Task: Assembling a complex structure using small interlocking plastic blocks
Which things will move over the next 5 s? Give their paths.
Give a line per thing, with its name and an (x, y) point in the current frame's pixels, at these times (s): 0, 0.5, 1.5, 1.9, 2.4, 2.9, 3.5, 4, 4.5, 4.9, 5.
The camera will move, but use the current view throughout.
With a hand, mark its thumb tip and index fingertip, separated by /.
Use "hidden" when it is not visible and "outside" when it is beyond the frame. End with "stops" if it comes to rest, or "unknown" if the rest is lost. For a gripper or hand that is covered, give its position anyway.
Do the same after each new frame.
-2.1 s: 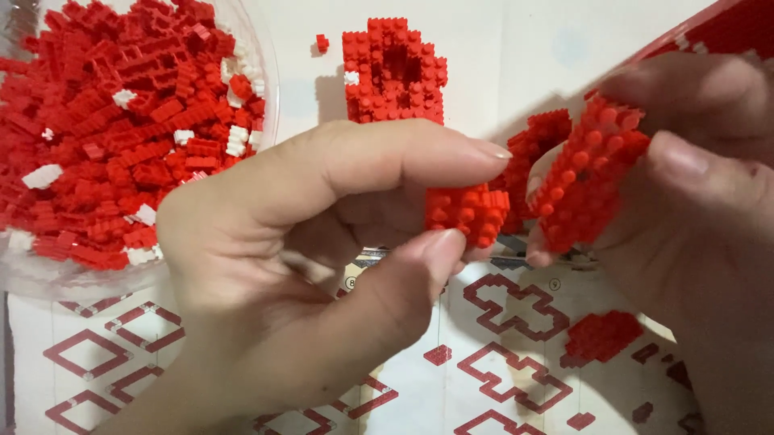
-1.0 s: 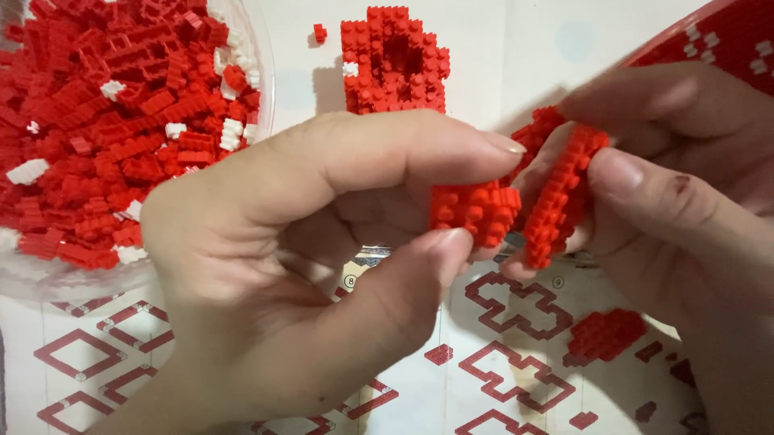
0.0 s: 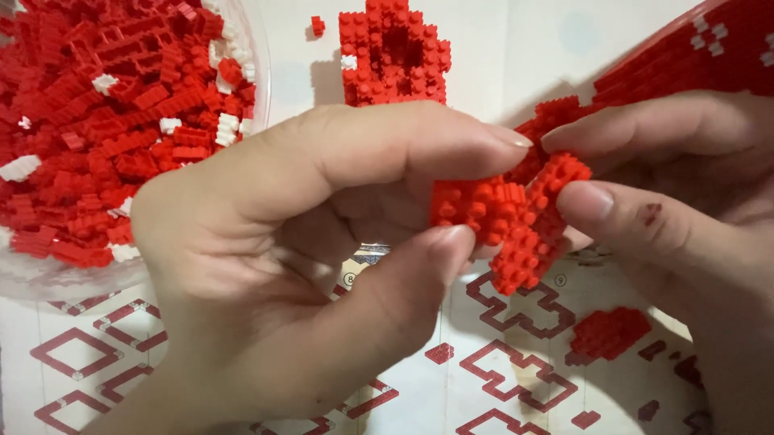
long red block assembly: (538, 226) (542, 222) (518, 262) (520, 246) (520, 252) (521, 244) (508, 251) (511, 229) (523, 317) (525, 344) (543, 337)
small red block cluster: (478, 208) (478, 210) (486, 218) (496, 214) hidden hidden hidden hidden hidden hidden hidden
left hand: (453, 235)/(462, 153) (451, 232)/(465, 138) (462, 259)/(499, 161) (467, 247)/(505, 165) (466, 240)/(498, 174) (467, 244)/(507, 182) (483, 246)/(509, 182) (490, 266)/(505, 201) (535, 328)/(532, 282) (515, 304)/(556, 314) (524, 336)/(558, 332)
right hand: (572, 192)/(565, 155) (582, 187)/(575, 138) (551, 307)/(570, 230) (561, 276)/(572, 185) (552, 291)/(561, 201) (553, 284)/(564, 190) (597, 225)/(550, 109) (509, 270)/(522, 168) (537, 286)/(590, 245) (532, 290)/(583, 276) (533, 300)/(592, 303)

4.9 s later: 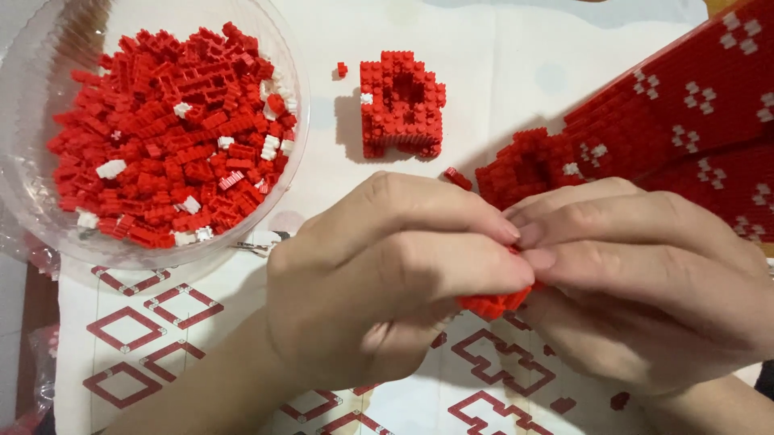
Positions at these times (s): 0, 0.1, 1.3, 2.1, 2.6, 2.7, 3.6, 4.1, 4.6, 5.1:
long red block assembly: (496, 296) (507, 288) (482, 245) (440, 227) (425, 202) (426, 203) (436, 208) (443, 213) (462, 225) (458, 226)
small red block cluster: hidden hidden hidden (505, 222) (501, 222) (498, 223) (510, 222) (511, 220) (516, 203) (514, 209)
left hand: (486, 262)/(509, 258) (490, 280)/(509, 269) (469, 226)/(458, 175) (409, 179)/(429, 147) (392, 158)/(415, 122) (399, 151)/(417, 125) (410, 168)/(442, 131) (418, 184)/(448, 151) (433, 225)/(477, 155) (449, 241)/(481, 165)
right hand: (507, 267)/(538, 247) (506, 273)/(542, 264) (530, 231)/(516, 218) (530, 221)/(520, 186) (528, 232)/(523, 194) (521, 234)/(521, 196) (520, 237)/(536, 173) (525, 237)/(541, 168) (529, 219)/(533, 161) (527, 222)/(534, 167)

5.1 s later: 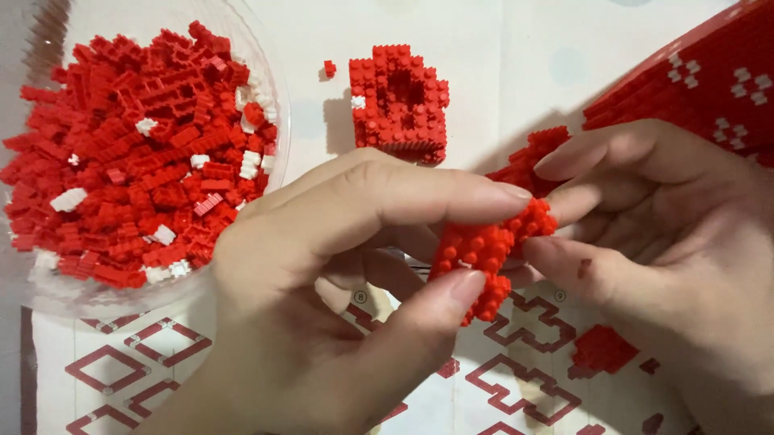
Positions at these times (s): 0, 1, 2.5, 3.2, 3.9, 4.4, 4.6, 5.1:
long red block assembly: (472, 266) (478, 267) (487, 273) (487, 244) (503, 250) (468, 292) (448, 303) (400, 320)
left hand: (461, 282)/(498, 193) (456, 275)/(495, 192) (482, 274)/(512, 206) (470, 263)/(484, 213) (530, 268)/(506, 245) (436, 264)/(468, 206) (397, 252)/(424, 201) (391, 380)/(395, 268)
right hand: (545, 237)/(553, 174) (542, 238)/(552, 170) (545, 266)/(527, 220) (504, 279)/(533, 187) (530, 259)/(599, 163) (671, 167)/(632, 138) (611, 169)/(561, 149) (535, 250)/(518, 181)

